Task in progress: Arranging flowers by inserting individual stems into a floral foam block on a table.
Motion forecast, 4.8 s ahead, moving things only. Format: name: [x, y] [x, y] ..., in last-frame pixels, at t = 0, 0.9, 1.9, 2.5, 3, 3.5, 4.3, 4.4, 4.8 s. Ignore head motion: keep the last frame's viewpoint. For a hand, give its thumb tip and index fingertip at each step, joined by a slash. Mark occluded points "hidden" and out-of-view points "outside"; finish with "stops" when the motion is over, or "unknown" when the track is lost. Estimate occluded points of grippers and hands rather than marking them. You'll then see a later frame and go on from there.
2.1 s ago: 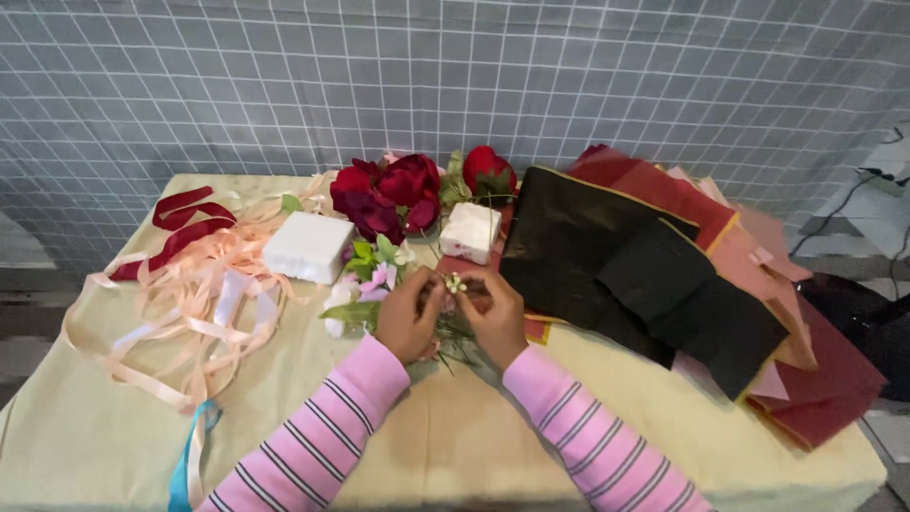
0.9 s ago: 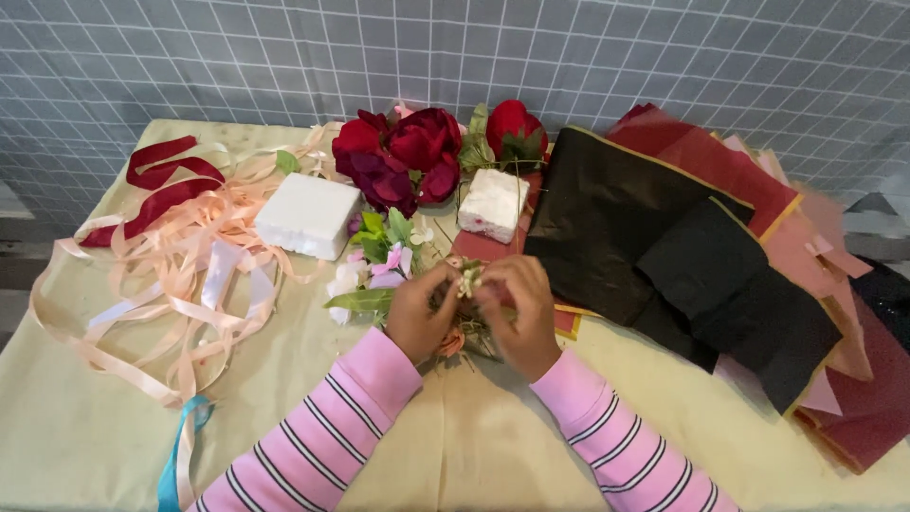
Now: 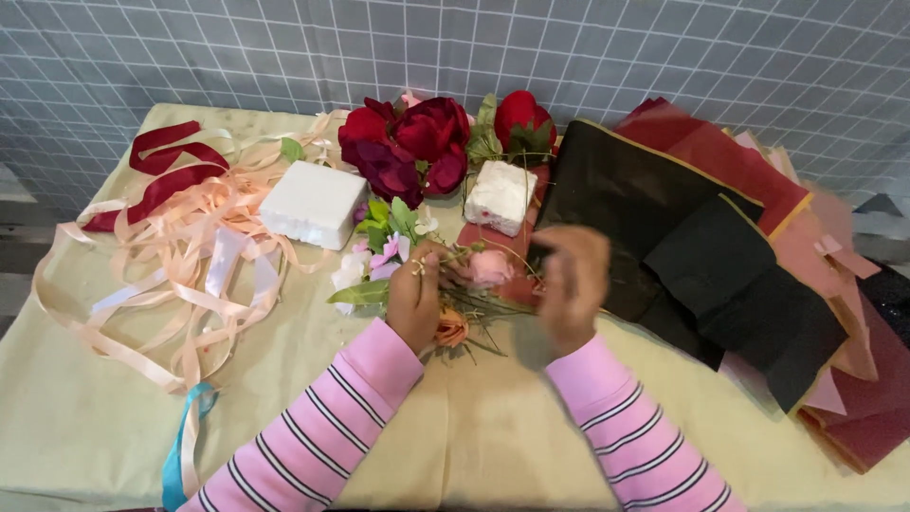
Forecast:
pink rose stem with small white sprigs: [483, 267] [467, 270] [490, 266] [476, 275] [477, 290] [481, 297] [477, 288] [475, 286] [499, 269]
left hand: [427, 252]/[449, 266] [406, 248]/[431, 263] [477, 270]/[466, 236] [452, 253]/[458, 248] [471, 282]/[482, 271] [473, 277]/[477, 265] [468, 277]/[474, 249] [461, 273]/[471, 249] [478, 278]/[479, 251]
right hand: [556, 257]/[540, 240] [503, 271]/[506, 232] [497, 267]/[494, 256] [498, 276]/[506, 308] [482, 293]/[471, 282] [486, 286]/[484, 267] [480, 290]/[473, 261] [478, 288]/[475, 263] [521, 260]/[515, 253]

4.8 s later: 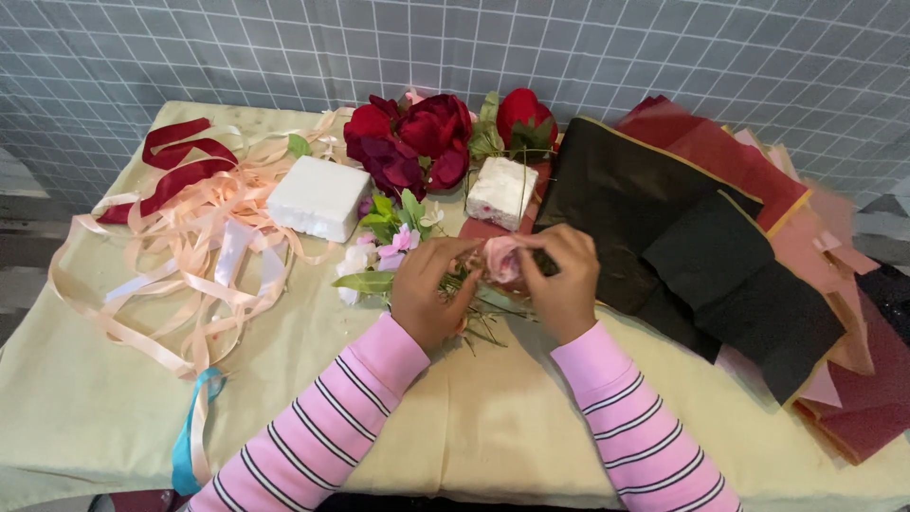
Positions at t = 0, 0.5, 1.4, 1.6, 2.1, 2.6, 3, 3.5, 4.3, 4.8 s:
pink rose stem with small white sprigs: [500, 260] [493, 259] [489, 262] [489, 260] [479, 269] [476, 271] [475, 273] [473, 273] [472, 278] [478, 272]
left hand: [479, 268]/[480, 242] [499, 293]/[482, 233] [467, 266]/[478, 255] [469, 267]/[477, 249] [462, 262]/[469, 254] [472, 267]/[471, 243] [462, 263]/[474, 251] [463, 270]/[469, 251] [463, 259]/[465, 253] [464, 257]/[454, 232]
right hand: [522, 252]/[516, 245] [507, 263]/[522, 269] [510, 239]/[519, 245] [508, 238]/[517, 242] [494, 249]/[504, 252] [485, 255]/[489, 240] [486, 257]/[483, 245] [484, 272]/[481, 263] [483, 270]/[472, 259] [495, 268]/[502, 265]

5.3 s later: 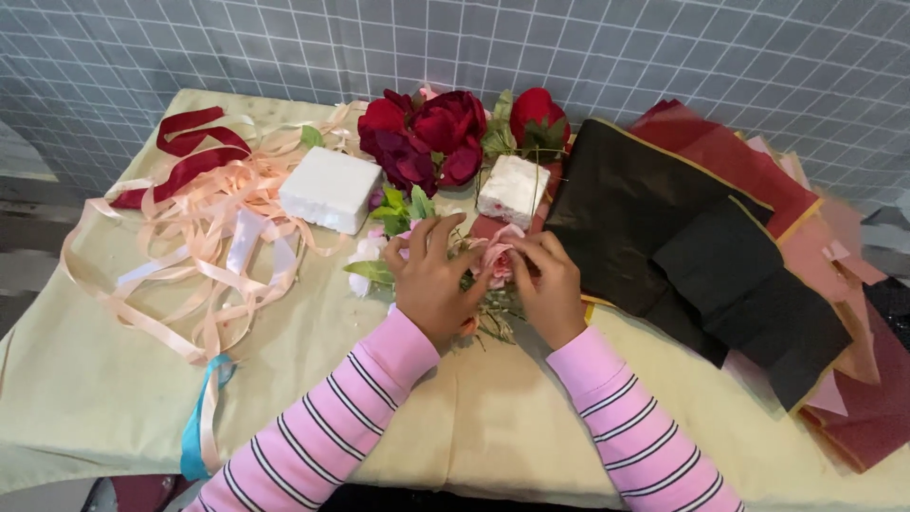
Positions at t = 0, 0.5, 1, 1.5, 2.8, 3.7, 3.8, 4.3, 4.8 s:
left hand: [489, 267]/[479, 253] [473, 259]/[466, 260] [466, 255]/[460, 259] [475, 267]/[462, 267] [467, 254]/[460, 257] [473, 259]/[469, 263] stops
right hand: [510, 253]/[502, 243] [492, 267]/[498, 263] [501, 264]/[493, 252] [496, 267]/[504, 267] [508, 248]/[512, 248] [509, 254]/[508, 243] [513, 252]/[511, 245] [504, 258]/[511, 260] [493, 266]/[505, 257]

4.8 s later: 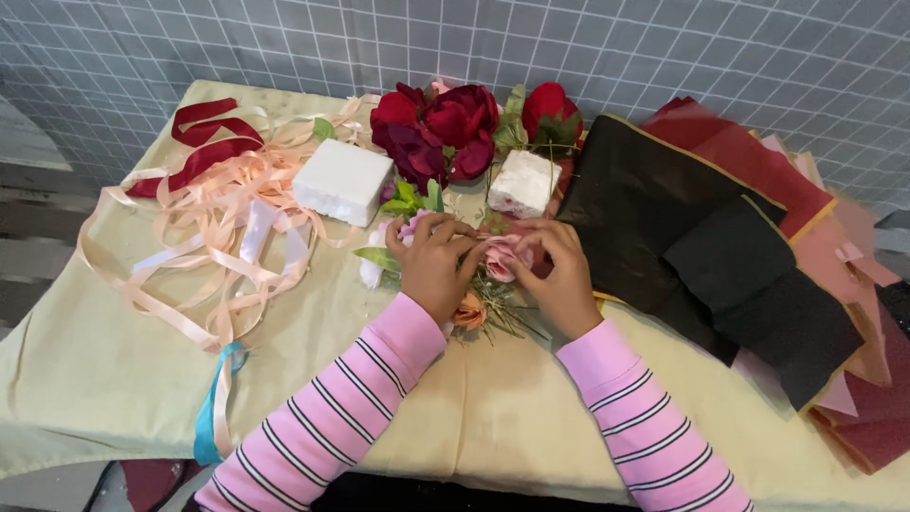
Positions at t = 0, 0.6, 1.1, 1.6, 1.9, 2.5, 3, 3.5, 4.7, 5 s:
pink rose stem with small white sprigs: [500, 257] [498, 253] [512, 255] [573, 235] [512, 252] [506, 253] [498, 250] [495, 247] [462, 236] [481, 255]
left hand: [482, 246]/[477, 250] [479, 247]/[473, 251] [507, 265]/[485, 270] [502, 265]/[506, 265] [513, 270]/[496, 263] [483, 265]/[478, 263] [484, 254]/[470, 260] [482, 244]/[476, 250] [438, 212]/[442, 239] [466, 225]/[460, 250]
right hand: [502, 258]/[515, 250] [512, 255]/[507, 244] [525, 250]/[540, 254] [588, 236]/[596, 246] [523, 253]/[539, 263] [516, 254]/[531, 247] [518, 250]/[514, 238] [512, 255]/[513, 245] [535, 242]/[540, 206] [508, 252]/[517, 242]

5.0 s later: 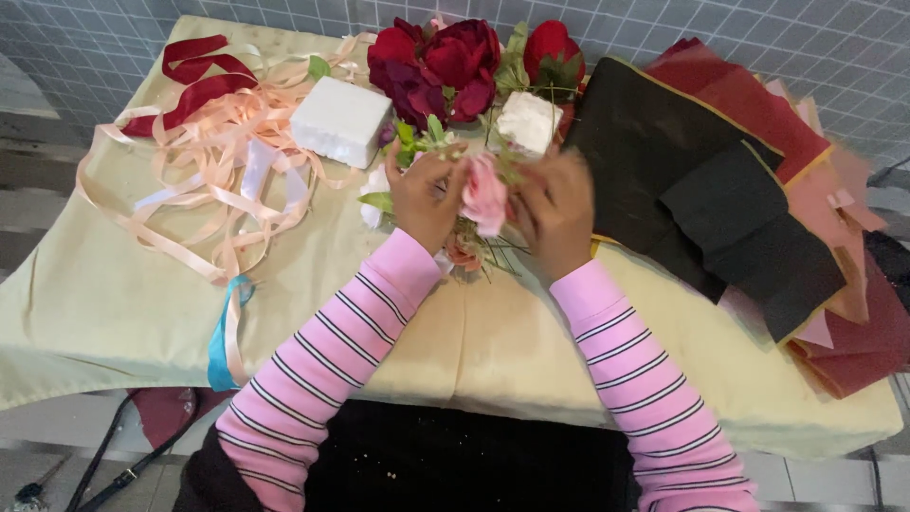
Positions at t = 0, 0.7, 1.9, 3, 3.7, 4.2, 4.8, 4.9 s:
pink rose stem with small white sprigs: [481, 192] [526, 163] [508, 154] [478, 195] [521, 129] [482, 158] [468, 167] [468, 166]
left hand: [466, 161]/[460, 187] [517, 210]/[501, 169] [398, 132]/[389, 106] [480, 160]/[474, 165] [445, 154]/[439, 113] [504, 211]/[482, 194] [461, 153]/[460, 136] [458, 152]/[458, 139]
right hand: [508, 189]/[516, 179] [532, 200]/[522, 204] [532, 183]/[526, 181] [501, 203]/[492, 197] [553, 173]/[536, 168] [506, 201]/[514, 209] [501, 207]/[491, 195] [500, 206]/[492, 194]

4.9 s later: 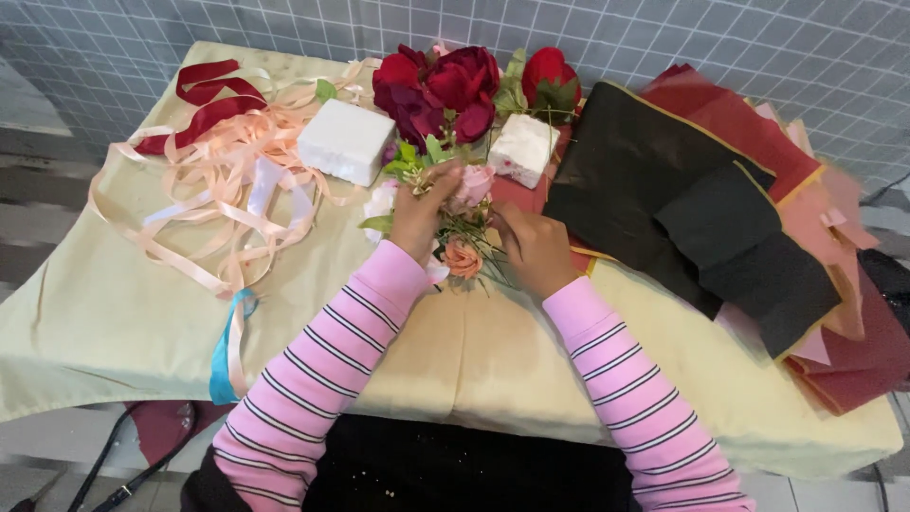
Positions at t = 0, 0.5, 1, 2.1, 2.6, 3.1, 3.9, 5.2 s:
pink rose stem with small white sprigs: [469, 185] [490, 167] [500, 163] [493, 191] [500, 182] [488, 191] [493, 194] [488, 186]
left hand: [460, 171]/[460, 160] [426, 157]/[471, 159] [490, 199]/[476, 148] [477, 189]/[473, 197] [454, 175]/[461, 174] [492, 206]/[479, 202] [510, 221]/[481, 190] [436, 193]/[464, 173]
right hand: [500, 223]/[492, 212] [534, 210]/[520, 199] [530, 208]/[517, 193] [509, 221]/[508, 212] [521, 206]/[525, 194] [507, 216]/[508, 194] [519, 207]/[515, 198] [515, 201]/[514, 191]

